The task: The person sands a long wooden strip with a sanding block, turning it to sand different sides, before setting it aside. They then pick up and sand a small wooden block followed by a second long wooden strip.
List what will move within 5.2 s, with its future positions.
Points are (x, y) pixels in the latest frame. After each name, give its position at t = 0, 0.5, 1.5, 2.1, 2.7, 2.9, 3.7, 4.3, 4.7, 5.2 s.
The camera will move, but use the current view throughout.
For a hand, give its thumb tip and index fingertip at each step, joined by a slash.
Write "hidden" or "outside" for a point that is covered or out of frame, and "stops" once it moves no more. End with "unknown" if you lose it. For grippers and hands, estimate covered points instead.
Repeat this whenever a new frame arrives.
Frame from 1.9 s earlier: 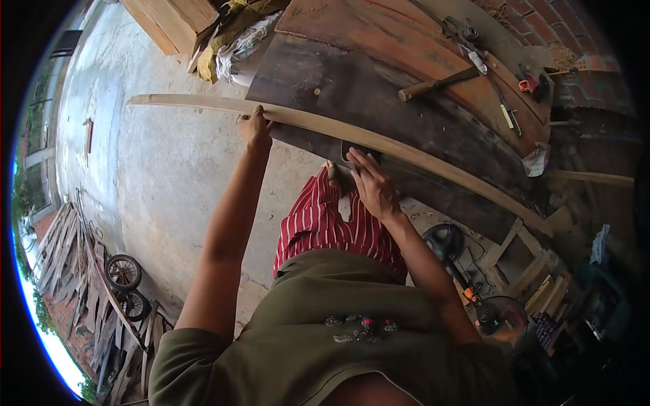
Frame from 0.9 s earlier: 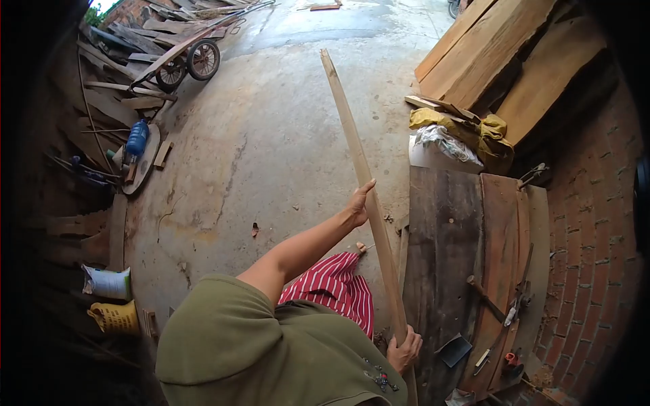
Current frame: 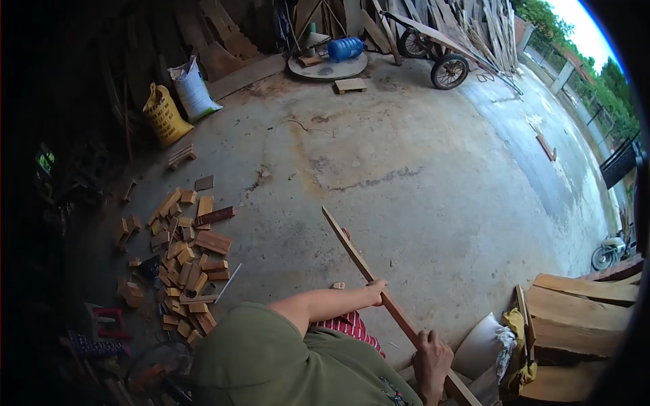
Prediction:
long pale wooden strip: (398, 316) (342, 213) (260, 119) (219, 107) (191, 96) (178, 91) (143, 83) (118, 73) (118, 80) (126, 89)
left hand: (385, 282)/(383, 286) (299, 178)/(299, 183) (200, 127)/(206, 120) (178, 98)/(177, 99) (157, 98)/(158, 98) (147, 92)/(149, 92) (122, 89)/(123, 92) (112, 89)/(110, 91) (114, 92)/(111, 94) (122, 99)/(120, 99)
right hand: (420, 347)/(423, 338) (344, 229)/(336, 217) (229, 51)/(233, 55) (188, 57)/(192, 61) (163, 52)/(166, 55) (156, 54)/(156, 56) (119, 68)/(119, 71) (102, 77)/(103, 74) (118, 92)/(119, 89) (141, 108)/(143, 108)

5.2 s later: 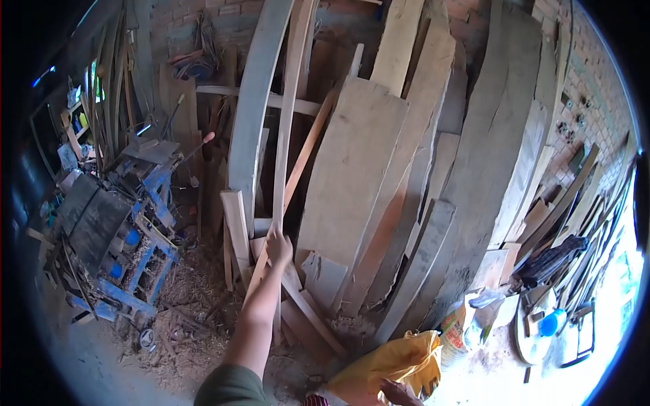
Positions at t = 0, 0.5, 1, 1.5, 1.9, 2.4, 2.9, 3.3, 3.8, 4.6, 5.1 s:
long pale wooden strip: (282, 152) (260, 278) (260, 278) hidden hidden hidden hidden hidden hidden hidden hidden
left hand: (287, 242)/(277, 229) (326, 384)/(321, 372) (396, 404)/(394, 402) outside/(470, 405) (484, 395)/(481, 394) outside outside unknown
right hand: (378, 389)/(376, 380) (386, 402)/(383, 397) outside outside outside unknown

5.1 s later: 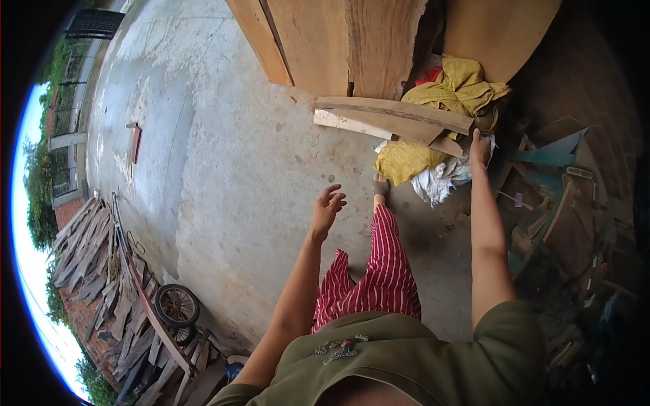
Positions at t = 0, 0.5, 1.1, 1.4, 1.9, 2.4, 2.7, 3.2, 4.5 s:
rough brown wooden strip: (398, 110) (369, 117) (329, 232) (341, 288) (420, 312) (510, 310) (529, 304) (532, 302) (537, 308)
left hand: (338, 196)/(338, 189) (315, 234)/(315, 230) (285, 258)/(322, 247) (312, 275)/(328, 275) (394, 307)/(398, 307) (521, 329)/(520, 328) (538, 305)/(537, 307) (539, 303)/(534, 299) (525, 318)/(521, 315)
right hand: (472, 129)/(481, 138) (397, 124)/(417, 118) (302, 356)/(298, 348) (340, 401)/(347, 392) (466, 394)/(478, 387) (522, 366)/(534, 366) (543, 353)/(552, 353) (559, 336)/(564, 326) (588, 290)/(597, 289)

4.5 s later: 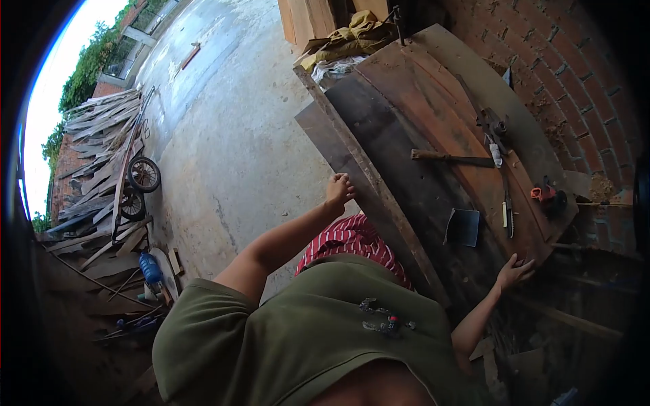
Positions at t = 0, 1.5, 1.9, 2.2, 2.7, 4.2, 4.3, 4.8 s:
rough brown wooden strip: (378, 185) (386, 194) (373, 175) (384, 190) (355, 157) (352, 137) stops
red and black hand tool: (546, 195) (445, 282) (383, 177) (423, 247) (403, 218) (324, 86) (317, 81) (266, 81)
left hand: (346, 175)/(346, 175) (364, 173)/(380, 162) (365, 173)/(374, 162) (365, 173)/(373, 161) (373, 218)/(399, 187) (318, 103)/(331, 91) (310, 102)/(323, 90) (272, 87)/(275, 73)
right hand: (516, 253)/(537, 259) (440, 282)/(452, 284) (382, 185)/(395, 182) (415, 254)/(427, 251) (407, 235)/(414, 230) (401, 232)/(416, 219) (402, 232)/(416, 219) (399, 224)/(412, 210)

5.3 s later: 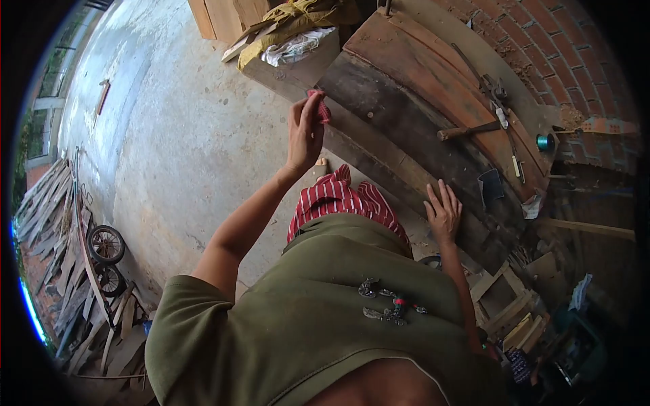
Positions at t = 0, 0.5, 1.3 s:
red and black hand tool: (319, 107) (393, 137) (260, 74)
left hand: (320, 123)/(320, 96) (375, 158)/(397, 149) (249, 94)/(259, 74)

